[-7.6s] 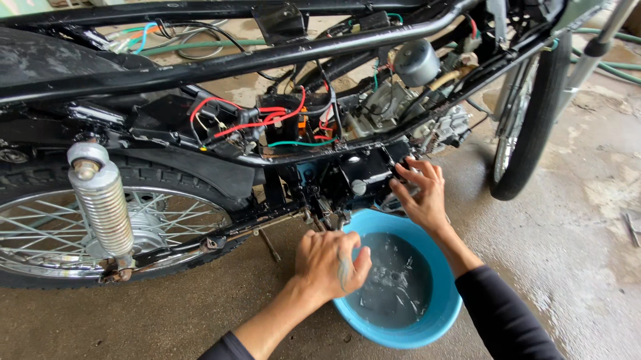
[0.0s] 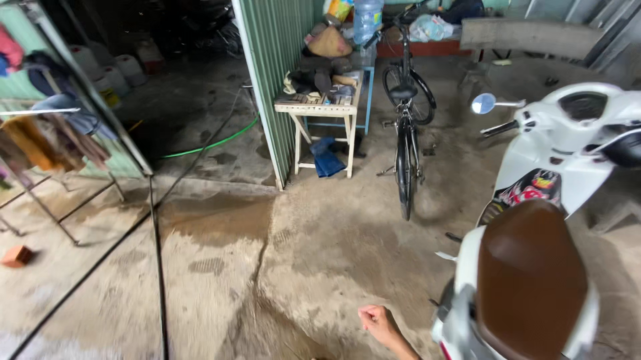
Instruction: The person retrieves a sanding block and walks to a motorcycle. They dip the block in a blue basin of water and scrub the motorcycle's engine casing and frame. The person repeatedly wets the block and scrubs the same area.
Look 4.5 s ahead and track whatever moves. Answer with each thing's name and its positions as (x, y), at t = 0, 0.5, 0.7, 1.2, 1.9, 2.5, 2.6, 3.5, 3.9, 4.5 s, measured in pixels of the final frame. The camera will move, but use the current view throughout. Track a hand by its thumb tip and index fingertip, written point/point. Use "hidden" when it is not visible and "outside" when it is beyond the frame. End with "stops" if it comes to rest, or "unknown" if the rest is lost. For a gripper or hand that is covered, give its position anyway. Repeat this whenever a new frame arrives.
dark grey folded sandpaper (sanding block): hidden hidden hidden hidden hidden hidden hidden (423, 169) (412, 206) (413, 235)

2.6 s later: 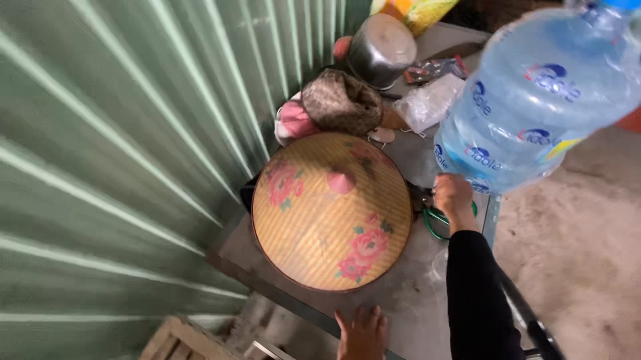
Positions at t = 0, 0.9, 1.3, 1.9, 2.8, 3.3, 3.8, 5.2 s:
dark grey folded sandpaper (sanding block): hidden (438, 179) (424, 219) (425, 248) (494, 344) (428, 334) (375, 338) hidden
left hand: (384, 336)/(383, 316) (412, 274)/(383, 226) (421, 245)/(379, 193) (370, 271)/(353, 252) outside/(492, 351) (426, 342)/(424, 340) outside unknown
right hand: (437, 191)/(435, 188) (459, 166)/(465, 163) (461, 191)/(462, 186) (454, 219)/(448, 213) (519, 311)/(495, 300) (471, 313)/(441, 303) (373, 328)/(380, 337) unknown

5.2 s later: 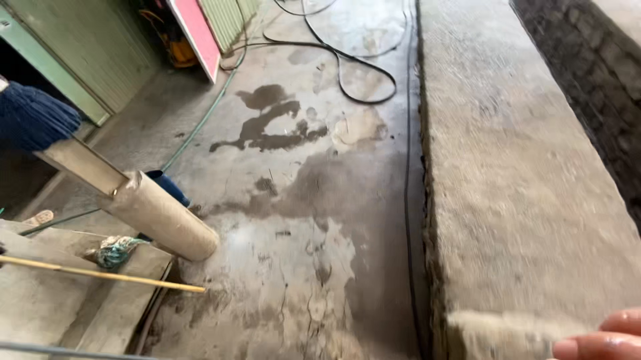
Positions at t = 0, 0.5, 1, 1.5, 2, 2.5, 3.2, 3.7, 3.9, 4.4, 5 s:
dark grey folded sandpaper (sanding block): hidden (300, 341) (316, 353) (386, 357) (395, 310) (428, 318) (420, 302) (445, 306) (436, 310) (461, 313) (464, 298)

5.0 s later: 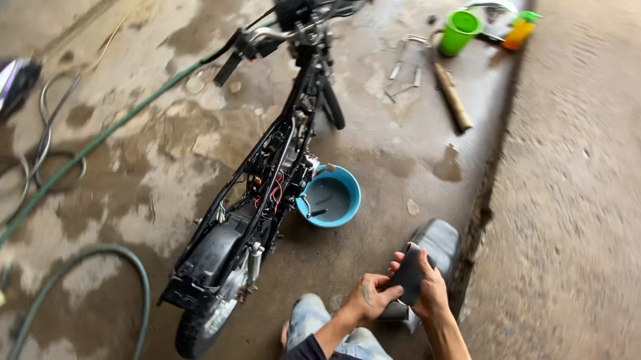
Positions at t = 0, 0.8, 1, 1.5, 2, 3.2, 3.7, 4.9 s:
dark grey folded sandpaper (sanding block): (409, 276) (393, 298) (388, 291) (379, 281) (368, 271) (363, 253) (365, 260) (378, 239)
curled grey sandpaper offcut: hidden hidden hidden (281, 252) (277, 278) stops
left hand: (401, 291)/(393, 299) (349, 300)/(338, 295) (310, 285)/(298, 282) (300, 250)/(280, 240) (362, 276)/(360, 277) (356, 259)/(350, 259) (358, 263)/(351, 266) (373, 246)/(364, 247)
right hand: (424, 253)/(409, 249) (397, 274)/(389, 275) (387, 274)/(384, 275) (381, 282)/(387, 279) (367, 257)/(368, 261) (385, 240)/(381, 252) (389, 244)/(383, 251) (392, 235)/(379, 217)

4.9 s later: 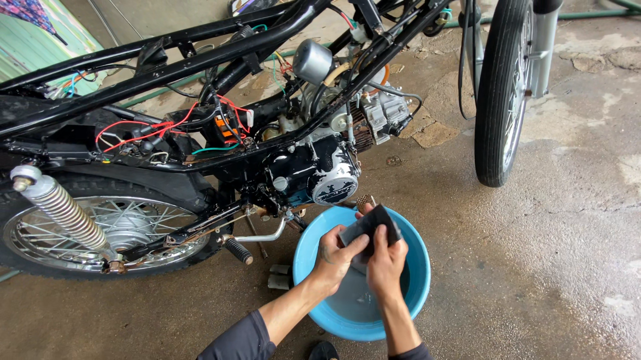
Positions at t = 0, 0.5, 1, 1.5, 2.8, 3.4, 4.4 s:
dark grey folded sandpaper (sanding block): (369, 231) (369, 209) (347, 176) (326, 182) (328, 181) (329, 176) (322, 183)
left hand: (365, 238)/(356, 240) (365, 226)/(364, 235) (371, 244)/(362, 252) (383, 298)/(377, 302) (350, 304)/(344, 298) (350, 313)/(347, 303) (345, 313)/(344, 304)
right hand: (382, 226)/(370, 209) (364, 211)/(365, 193) (346, 182)/(343, 165) (324, 190)/(332, 169) (329, 188)/(333, 169) (326, 186)/(334, 171) (321, 187)/(328, 174)

